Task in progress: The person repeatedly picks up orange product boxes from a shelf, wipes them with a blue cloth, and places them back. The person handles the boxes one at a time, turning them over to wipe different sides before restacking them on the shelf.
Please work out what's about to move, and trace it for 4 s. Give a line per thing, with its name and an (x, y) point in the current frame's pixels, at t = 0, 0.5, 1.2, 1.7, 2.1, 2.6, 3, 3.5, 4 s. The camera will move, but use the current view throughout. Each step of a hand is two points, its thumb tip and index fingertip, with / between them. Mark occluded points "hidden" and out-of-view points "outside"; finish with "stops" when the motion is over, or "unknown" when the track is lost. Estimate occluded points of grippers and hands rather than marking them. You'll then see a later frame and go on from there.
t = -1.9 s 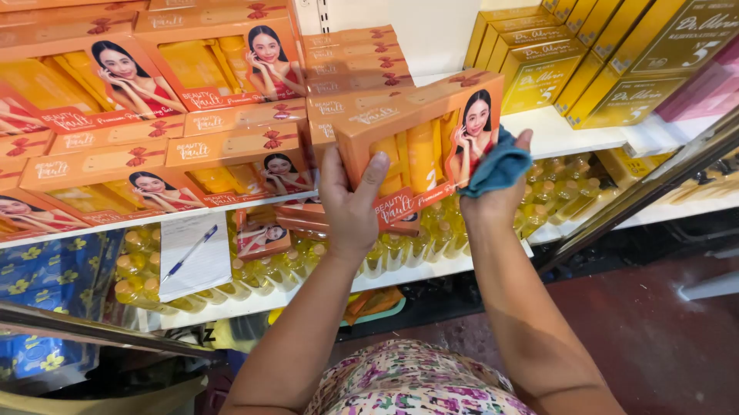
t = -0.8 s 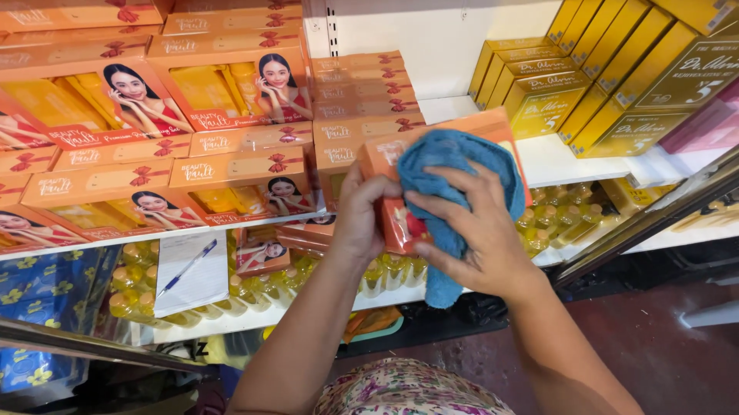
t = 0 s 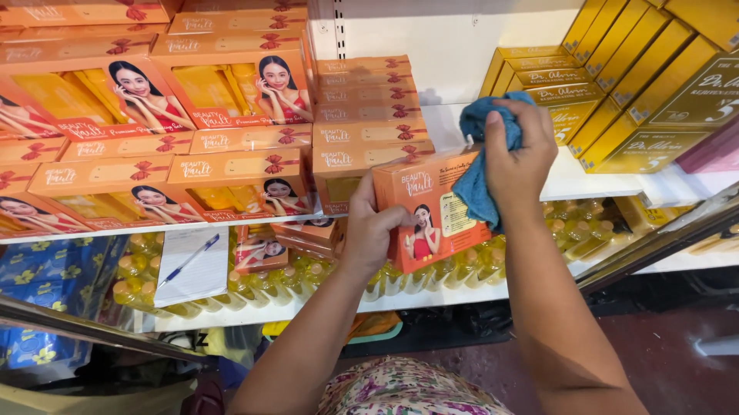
orange Beauty Vault box: (436, 210) (423, 156) (425, 161) (429, 113) (379, 72) (342, 75) (391, 90) (398, 41) (378, 41)
blue cloth: (487, 156) (497, 184) (477, 175) stops
left hand: (407, 217)/(407, 172) (385, 180)/(373, 149) (375, 184)/(366, 145) (392, 150)/(343, 93) (405, 173)/(364, 95) (348, 134)/(345, 104) (358, 121)/(364, 100) (388, 93)/(339, 61) (388, 85)/(342, 63)
right hand: (490, 117)/(493, 111) (513, 126)/(513, 131) (499, 110)/(472, 112) (501, 102)/(505, 84) (409, 123)/(465, 110) (364, 133)/(361, 104) (438, 99)/(432, 81) (431, 63)/(441, 39) (415, 62)/(421, 43)

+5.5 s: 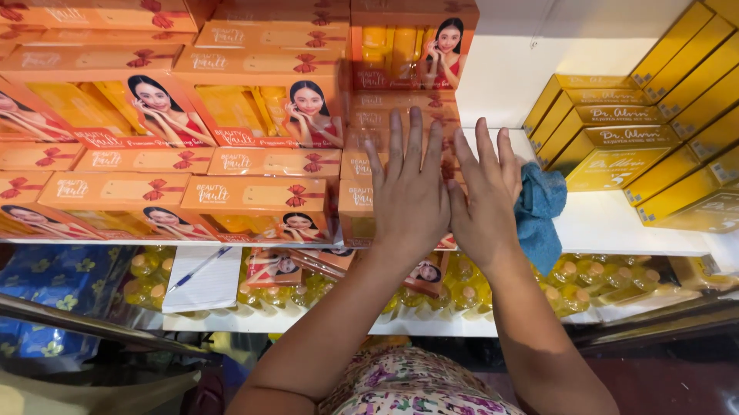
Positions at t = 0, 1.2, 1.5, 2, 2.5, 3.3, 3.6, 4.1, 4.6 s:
orange Beauty Vault box: (326, 261) (326, 261) (326, 261) (326, 261) (326, 261) (330, 251) (360, 268) (416, 306) (458, 296)
left hand: (446, 181)/(433, 123) (421, 257)/(422, 222) (421, 283)/(432, 257) (355, 278)/(361, 258) (312, 280)/(304, 250) (324, 275)/(299, 248) (330, 276)/(312, 247) (358, 279)/(363, 270) (400, 272)/(408, 264)
right hand: (455, 186)/(457, 134) (466, 246)/(475, 204) (454, 262)/(466, 223) (382, 294)/(392, 257) (331, 298)/(336, 270) (366, 240)/(380, 239) (403, 254)/(399, 248) (469, 281)/(457, 274) (583, 213)/(551, 203)

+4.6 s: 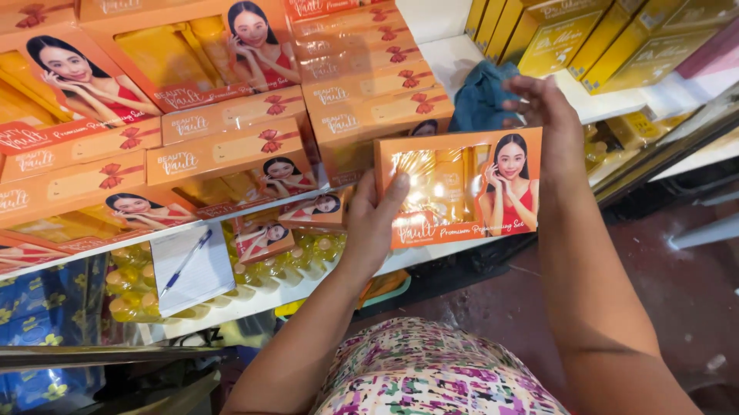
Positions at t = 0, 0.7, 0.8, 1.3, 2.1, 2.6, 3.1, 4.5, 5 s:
blue cloth: (485, 98) (582, 70) (632, 64) (611, 31) (583, 79) (568, 119) (534, 80) (532, 59) (508, 71)
orange Beauty Vault box: (460, 188) (493, 128) (506, 119) (547, 100) (531, 48) (534, 24) (467, 66) (427, 52) (483, 45)
left hand: (402, 180)/(405, 176) (429, 134)/(428, 121) (440, 128)/(436, 112) (518, 106)/(499, 100) (485, 71)/(465, 62) (443, 73)/(442, 53) (475, 57)/(445, 49) (361, 101)/(355, 77) (385, 83)/(406, 67)
right hand: (551, 80)/(519, 83) (613, 66)/(604, 55) (656, 74)/(648, 47) (571, 61)/(591, 24) (601, 55)/(602, 43) (600, 53)/(561, 17) (476, 136)/(498, 90) (537, 31)/(531, 23) (511, 64)/(472, 64)

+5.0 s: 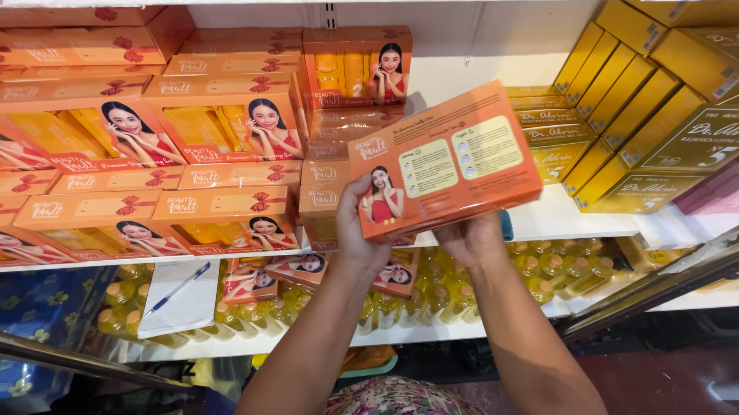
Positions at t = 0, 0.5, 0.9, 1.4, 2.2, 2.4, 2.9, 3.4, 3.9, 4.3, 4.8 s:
orange Beauty Vault box: (445, 161) (492, 161) (449, 140) (428, 125) (368, 92) (364, 91) (371, 87) (376, 109) stops
left hand: (361, 178)/(382, 168) (406, 181)/(401, 161) (369, 165)/(382, 137) (382, 165)/(364, 132) (378, 111)/(315, 88) (386, 114)/(323, 89) (390, 132)/(342, 97) (382, 148)/(349, 105) (370, 190)/(353, 144) (361, 209)/(344, 159) (346, 226)/(331, 180)
right hand: (473, 179)/(445, 172) (489, 180)/(446, 179) (498, 156)/(475, 145) (481, 123)/(493, 108) (403, 89)/(417, 63) (401, 115)/(420, 75) (400, 127)/(421, 89) (396, 151)/(412, 102) (388, 197)/(396, 147) (372, 218)/(377, 173) (365, 234)/(372, 190)

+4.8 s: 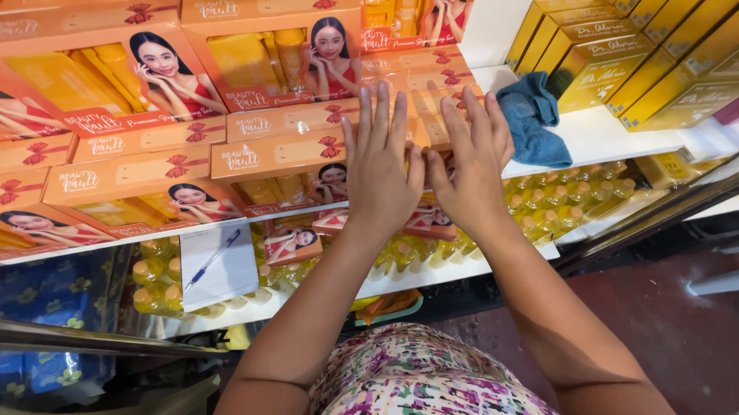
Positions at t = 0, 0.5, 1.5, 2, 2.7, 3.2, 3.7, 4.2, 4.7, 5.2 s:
blue cloth: (533, 120) (533, 120) (533, 120) (533, 120) (533, 120) (533, 120) (533, 120) (524, 114) (524, 123) (502, 196)
orange Beauty Vault box: (333, 221) (333, 221) (333, 221) (333, 221) (357, 222) (391, 226) (458, 241) (488, 217) (490, 215) (515, 201)
left hand: (414, 147)/(398, 95) (461, 164)/(452, 112) (416, 232)/(412, 195) (363, 248)/(357, 223) (351, 234)/(324, 213) (371, 234)/(360, 230) (413, 217)/(420, 221) (432, 199)/(439, 197) (434, 196)/(438, 196) (459, 196)/(456, 185)
right hand: (434, 155)/(446, 101) (489, 165)/(499, 109) (435, 232)/(436, 190) (381, 262)/(370, 233) (376, 252)/(389, 217) (427, 217)/(425, 210) (506, 197)/(494, 192) (516, 136)/(536, 101) (525, 131)/(532, 119) (491, 227)/(494, 183)

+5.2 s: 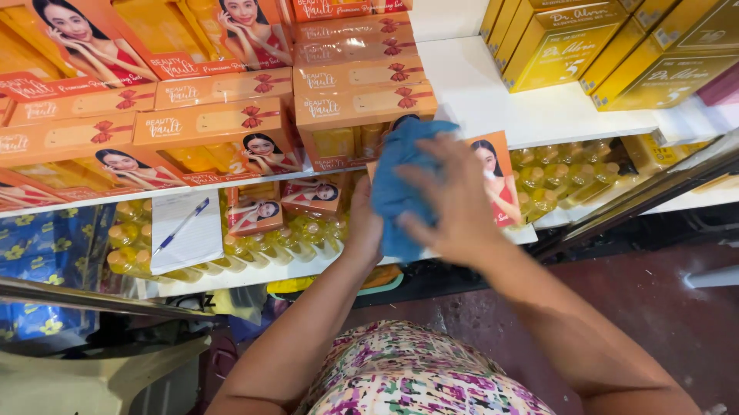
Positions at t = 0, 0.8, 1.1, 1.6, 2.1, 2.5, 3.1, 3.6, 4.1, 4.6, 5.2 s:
blue cloth: (406, 184) (484, 136) (509, 162) (430, 205) (547, 162) (473, 209) (407, 172) (438, 120) (432, 106) (475, 88) (478, 128)
orange Beauty Vault box: (448, 190) (417, 192) (416, 160) (417, 128) (461, 133) (393, 163) (431, 143) (414, 128) (407, 115) (381, 105) (373, 76)
left hand: (387, 183)/(390, 171) (375, 165)/(373, 168) (360, 157)/(364, 155) (347, 167)/(352, 148) (380, 167)/(386, 159) (324, 142)/(407, 139) (361, 136)/(403, 130) (343, 134)/(399, 120) (331, 122)/(396, 104) (286, 137)/(358, 90) (327, 134)/(351, 78)
right hand: (402, 217)/(403, 170) (492, 128)/(513, 105) (515, 153)/(519, 139) (413, 208)/(413, 195) (494, 162)/(538, 117) (425, 216)/(440, 161) (395, 199)/(423, 114) (436, 135)/(482, 62) (459, 130)/(469, 70) (487, 89)/(487, 60) (497, 78)/(486, 62)

